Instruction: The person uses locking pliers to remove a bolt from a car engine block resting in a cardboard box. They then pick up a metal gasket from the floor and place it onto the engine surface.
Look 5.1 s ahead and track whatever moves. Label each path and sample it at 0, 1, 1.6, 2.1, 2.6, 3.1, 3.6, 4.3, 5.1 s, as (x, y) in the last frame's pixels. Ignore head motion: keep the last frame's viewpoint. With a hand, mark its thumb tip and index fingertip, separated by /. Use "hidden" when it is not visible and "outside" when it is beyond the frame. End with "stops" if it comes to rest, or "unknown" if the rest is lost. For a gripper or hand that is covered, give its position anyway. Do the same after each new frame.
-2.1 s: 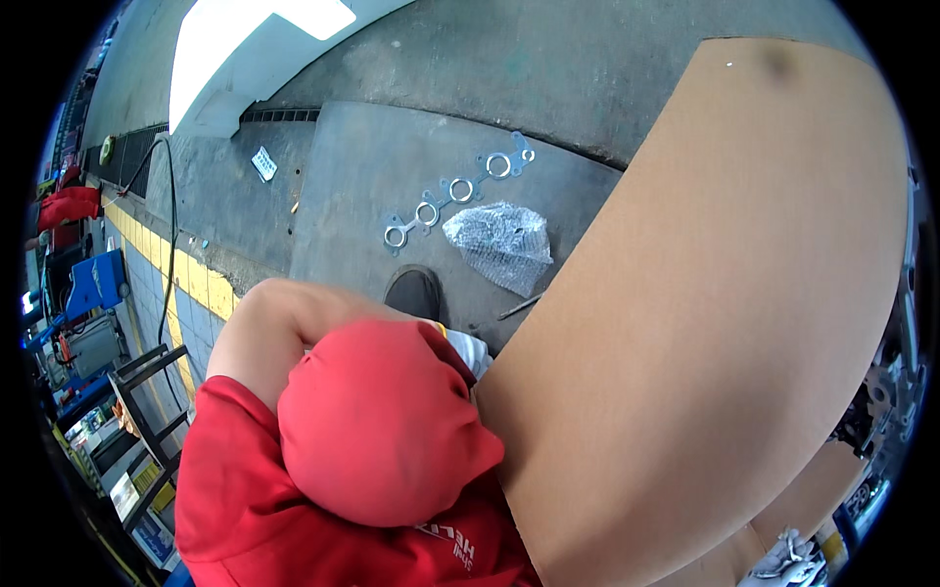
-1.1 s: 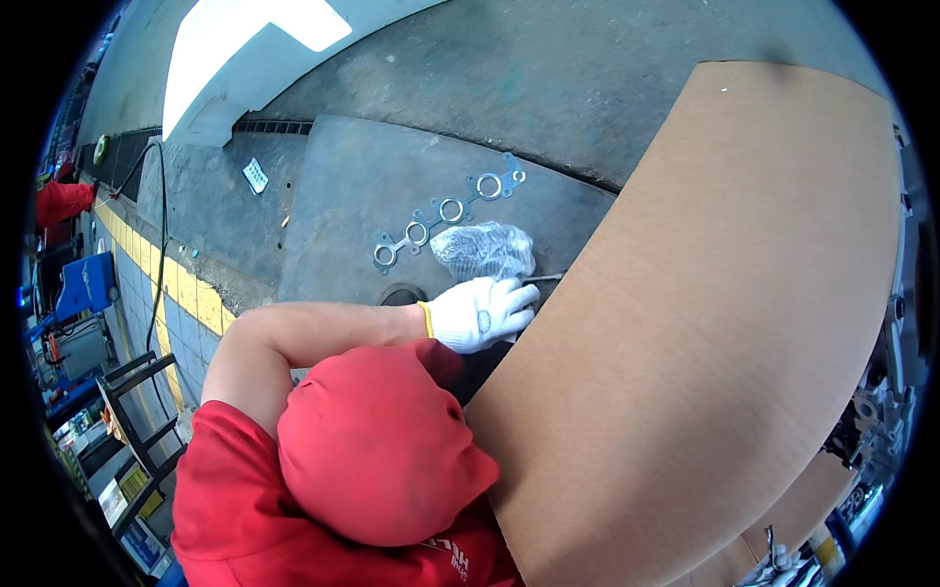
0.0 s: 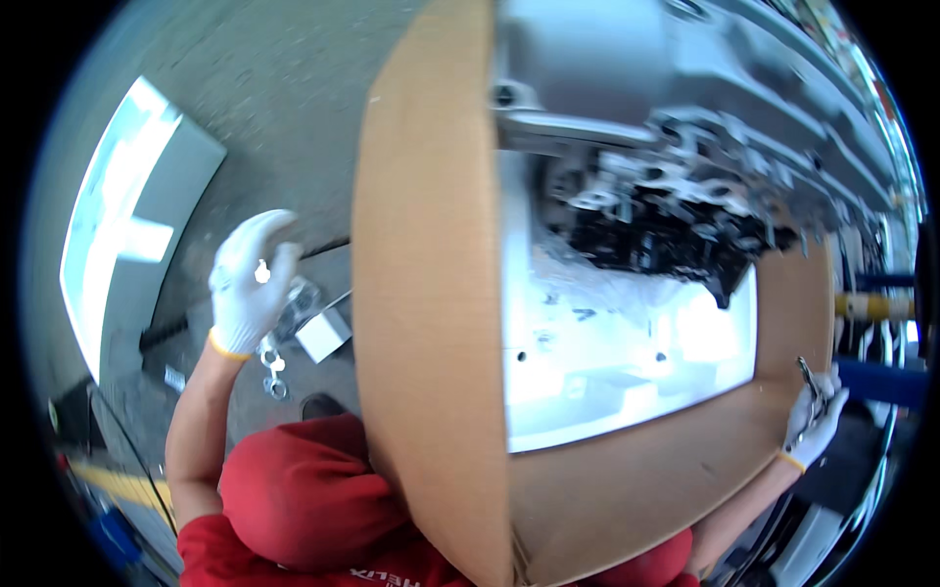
silver locking pliers: (812, 393) (636, 359) (653, 313) (664, 246) (663, 326) (636, 368) (616, 324) (669, 215) (686, 214)
left hand: (285, 246)/(288, 216) (615, 399)/(637, 309) (620, 318)/(605, 281) (608, 349)/(576, 301) (602, 350)/(684, 262) (586, 389)/(606, 323) (580, 347)/(587, 272) (566, 485)/(537, 431) (594, 498)/(548, 445)
right hand: (844, 391)/(837, 371) (634, 400)/(647, 360) (670, 381)/(657, 354) (682, 298)/(677, 306) (675, 376)/(669, 385) (657, 426)/(651, 368) (612, 375)/(654, 280) (692, 251)/(722, 205) (730, 240)/(739, 197)

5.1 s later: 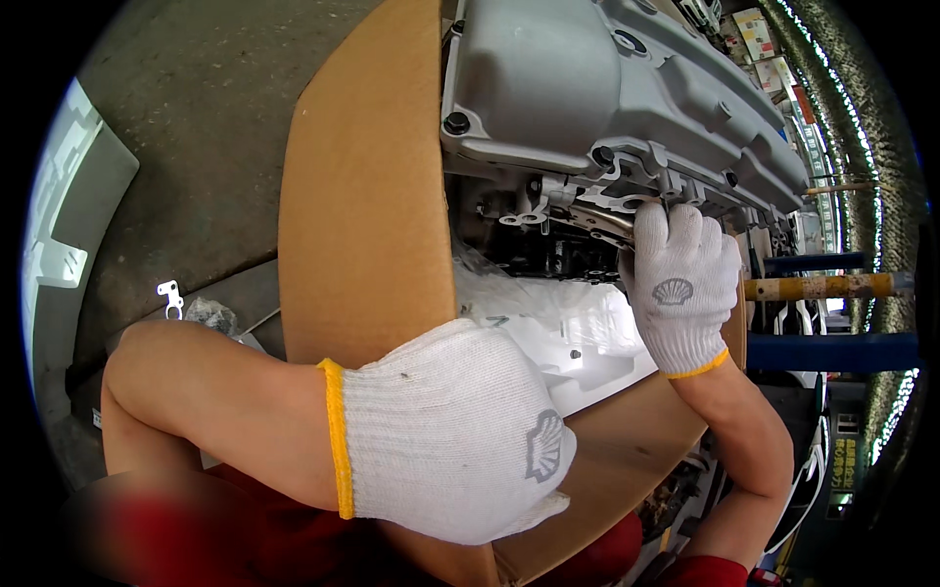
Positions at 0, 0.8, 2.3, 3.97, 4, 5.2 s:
silver locking pliers: (599, 225) (593, 231) (530, 243) (576, 232) (577, 232) (586, 236)
left hand: (554, 489)/(500, 449) (550, 496)/(494, 453) (528, 498)/(471, 450) (527, 505)/(478, 447) (527, 506)/(479, 448) (536, 492)/(478, 444)
right hand: (642, 246)/(652, 208) (641, 246)/(639, 217) (493, 279)/(497, 274) (584, 268)/(591, 274) (585, 269)/(595, 272) (597, 272)/(608, 255)

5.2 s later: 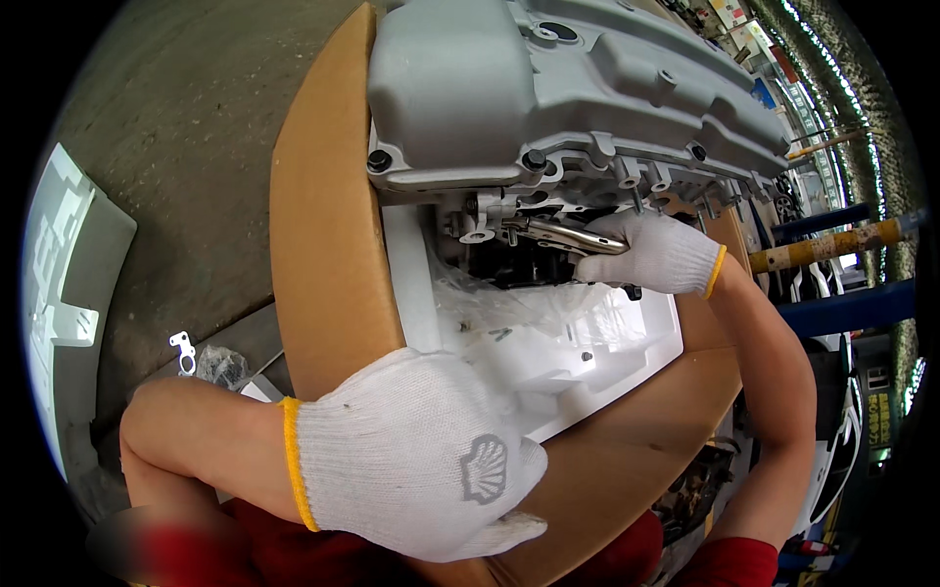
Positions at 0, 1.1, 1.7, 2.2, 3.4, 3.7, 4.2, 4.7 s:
silver locking pliers: (567, 238) (550, 246) (548, 245) (557, 245) (558, 239) (554, 245) (547, 247) (557, 241)
right hand: (582, 274)/(594, 254) (545, 285)/(540, 273) (537, 282)/(533, 273) (555, 285)/(553, 270) (570, 281)/(568, 262) (553, 283)/(548, 269) (541, 286)/(538, 276) (571, 284)/(569, 268)

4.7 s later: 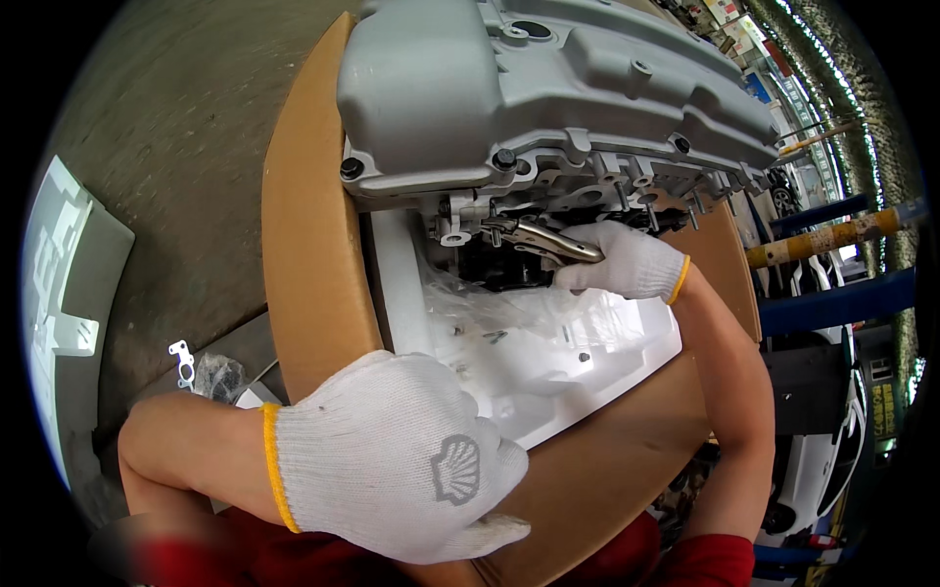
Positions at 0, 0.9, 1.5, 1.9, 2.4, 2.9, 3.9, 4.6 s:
silver locking pliers: (546, 242) (524, 248) (532, 246) (543, 241) (529, 250) (540, 239) (522, 248) (521, 247)
left hand: (511, 515)/(443, 466) (496, 517)/(432, 468) (496, 532)/(454, 464) (498, 534)/(464, 467) (495, 530)/(465, 459) (496, 527)/(457, 459) (490, 522)/(448, 462) (492, 521)/(439, 465)
right hand: (561, 284)/(560, 268) (528, 290)/(519, 274) (538, 286)/(532, 269) (568, 278)/(558, 244) (540, 285)/(528, 268) (568, 268)/(565, 254) (530, 284)/(523, 273) (527, 283)/(521, 270)

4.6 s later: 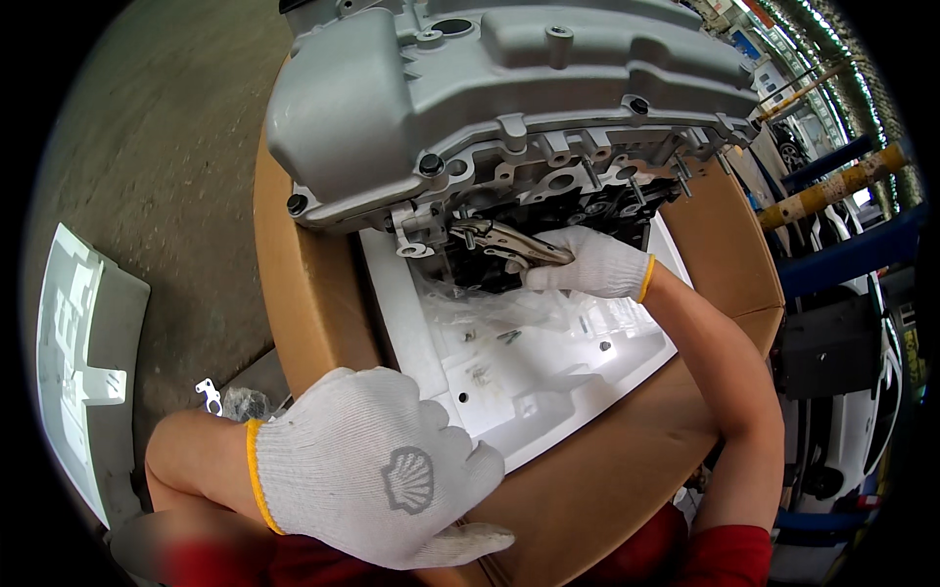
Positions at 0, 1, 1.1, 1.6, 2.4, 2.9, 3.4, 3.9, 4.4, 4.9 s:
left hand: (489, 528)/(429, 474) (496, 540)/(451, 473) (497, 541)/(455, 473) (489, 540)/(447, 472) (495, 540)/(460, 472) stops
right hand: (521, 280)/(518, 268) (556, 269)/(548, 246) (537, 279)/(530, 257) (562, 263)/(558, 243) (529, 276)/(529, 265) (559, 267)/(566, 262) (553, 273)/(553, 264) (537, 271)/(531, 266) (522, 278)/(517, 264) (547, 270)/(547, 259)

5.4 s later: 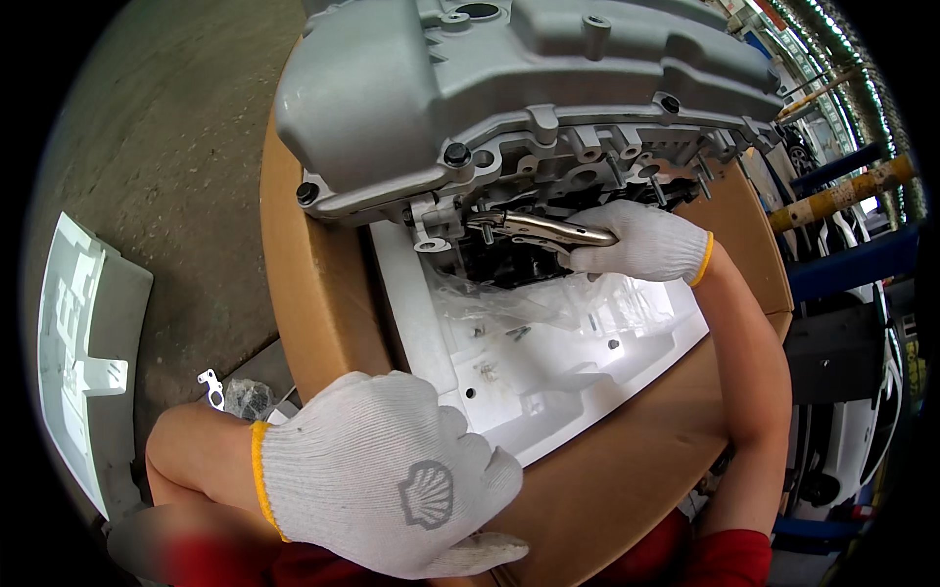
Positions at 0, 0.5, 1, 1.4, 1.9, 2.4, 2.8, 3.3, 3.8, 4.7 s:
left hand: (509, 546)/(468, 475) (509, 541)/(464, 475) (509, 533)/(462, 470) (516, 542)/(463, 476) (493, 531)/(459, 473) (488, 530)/(452, 478) (511, 541)/(461, 474) stops
right hand: (578, 264)/(573, 251) (568, 266)/(569, 262) (544, 271)/(542, 265) (573, 266)/(574, 255) (579, 263)/(580, 255) (547, 276)/(535, 266) (572, 274)/(559, 262) (546, 277)/(544, 267) (582, 269)/(577, 260) (571, 266)/(571, 263)

